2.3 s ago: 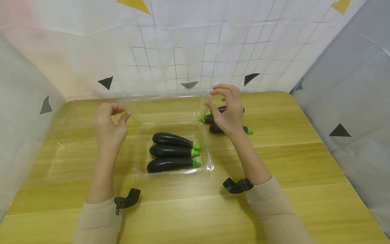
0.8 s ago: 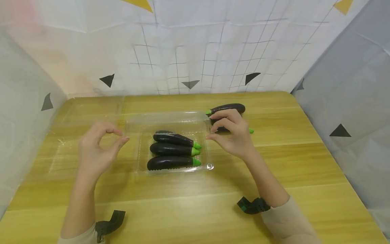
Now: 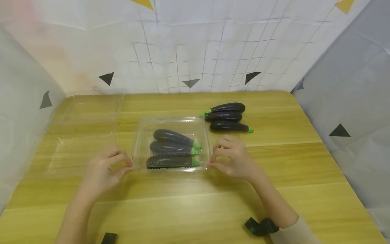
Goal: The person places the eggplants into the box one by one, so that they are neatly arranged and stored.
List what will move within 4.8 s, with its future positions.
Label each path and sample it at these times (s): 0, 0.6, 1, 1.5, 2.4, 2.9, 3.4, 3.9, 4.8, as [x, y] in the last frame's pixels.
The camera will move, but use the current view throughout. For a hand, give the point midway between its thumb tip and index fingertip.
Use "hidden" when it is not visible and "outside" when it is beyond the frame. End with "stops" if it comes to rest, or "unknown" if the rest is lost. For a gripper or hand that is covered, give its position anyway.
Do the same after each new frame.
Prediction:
left hand: [135, 170] [140, 175] [138, 173] [139, 173] [122, 166] [84, 165] [66, 179] [75, 173] [76, 169]
right hand: [214, 164] [214, 168] [213, 169] [214, 169] [212, 169] [213, 161] [214, 161] [212, 158] [210, 156]

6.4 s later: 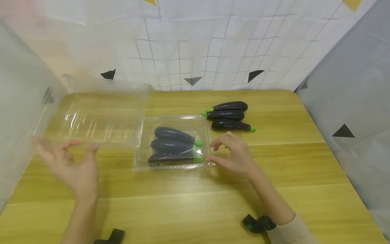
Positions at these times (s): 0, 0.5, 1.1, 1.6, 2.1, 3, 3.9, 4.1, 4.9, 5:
clear plastic clamshell box: [94, 112] [133, 115] [162, 134] [163, 136] [167, 135] [180, 134] [195, 142] [197, 144] [196, 132] [197, 130]
left hand: [93, 142] [128, 147] [160, 159] [160, 161] [162, 164] [165, 157] [145, 147] [148, 149] stops
right hand: [212, 154] [212, 153] [213, 147] [215, 130] [216, 126] [226, 144] [242, 146] [244, 135] [241, 145] [243, 143]

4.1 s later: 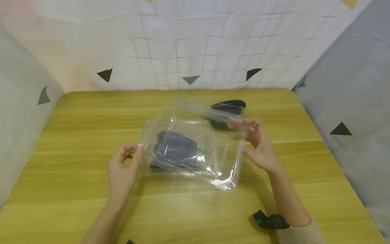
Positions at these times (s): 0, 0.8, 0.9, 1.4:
clear plastic clamshell box: [194, 144] [194, 132] [195, 130] [204, 123]
left hand: [145, 149] [148, 149] [147, 147] [151, 155]
right hand: [242, 134] [239, 144] [241, 142] [249, 135]

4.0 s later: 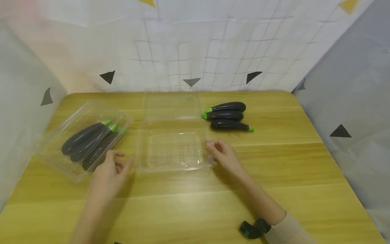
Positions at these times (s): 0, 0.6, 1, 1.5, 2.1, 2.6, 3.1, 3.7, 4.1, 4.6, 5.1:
left hand: [131, 158] [148, 156] stops
right hand: [212, 147] [215, 148] [215, 149] [216, 149] [221, 144] [227, 139] [231, 130] [232, 127] [233, 127] [234, 128] [238, 124]

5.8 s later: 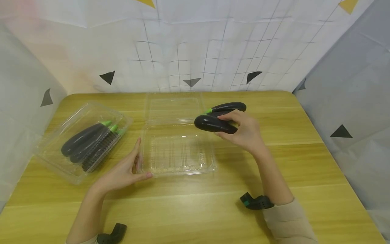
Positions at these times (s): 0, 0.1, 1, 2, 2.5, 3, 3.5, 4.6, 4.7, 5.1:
dark purple eggplant with green stem: [217, 125] [213, 126] [177, 152] [177, 164] stops
dark purple eggplant with green stem: [216, 115] [216, 115] [216, 115] [216, 115] [216, 115] [216, 115] [216, 115] [224, 116] stops
right hand: [222, 127] [218, 129] [183, 153] [182, 156] [199, 143] [216, 133] [227, 122] [230, 116] stops

